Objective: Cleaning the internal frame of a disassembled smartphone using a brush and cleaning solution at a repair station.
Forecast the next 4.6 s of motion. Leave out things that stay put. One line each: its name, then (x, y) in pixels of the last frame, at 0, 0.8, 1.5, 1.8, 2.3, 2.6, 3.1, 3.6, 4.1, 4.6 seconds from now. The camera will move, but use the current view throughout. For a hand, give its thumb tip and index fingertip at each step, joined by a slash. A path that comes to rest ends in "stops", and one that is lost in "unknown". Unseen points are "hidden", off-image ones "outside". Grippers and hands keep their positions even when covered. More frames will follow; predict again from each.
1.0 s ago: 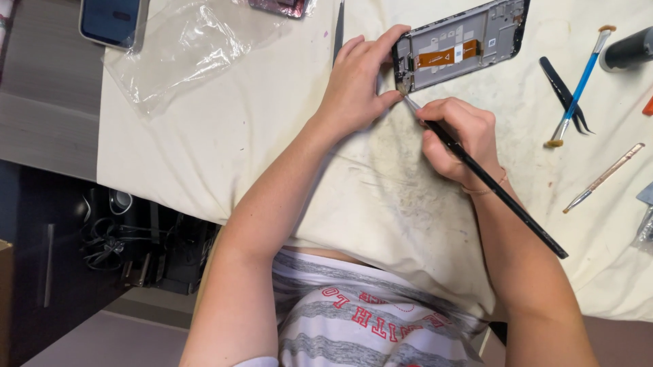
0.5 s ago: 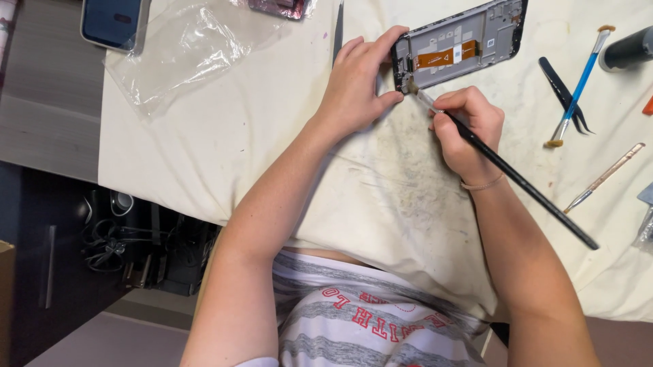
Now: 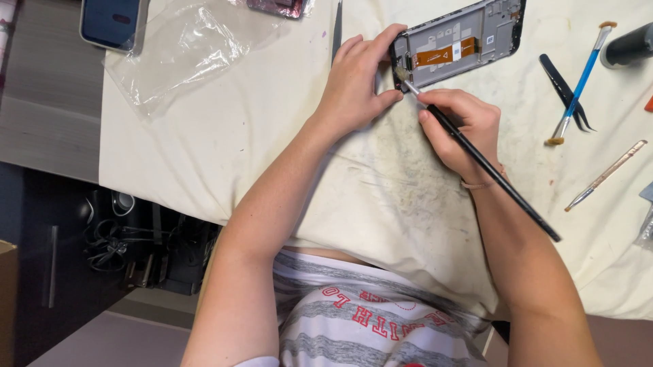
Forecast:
long black-handled brush: (480, 157) (459, 132) (579, 48) stops
dark squeeze bottle with needle tip: (630, 48) (630, 48) (630, 48) (630, 48) (571, 46) (465, 85) (477, 91) (497, 81) (498, 79) (517, 83)
right hand: (424, 109)/(422, 98) (431, 99)/(429, 78) (549, 73)/(569, 111) (619, 53)/(646, 84) (551, 70)/(593, 43) (462, 97)/(478, 76) (474, 98)/(490, 83) (490, 91)/(509, 72) (491, 87)/(510, 69) (514, 93)/(529, 74)

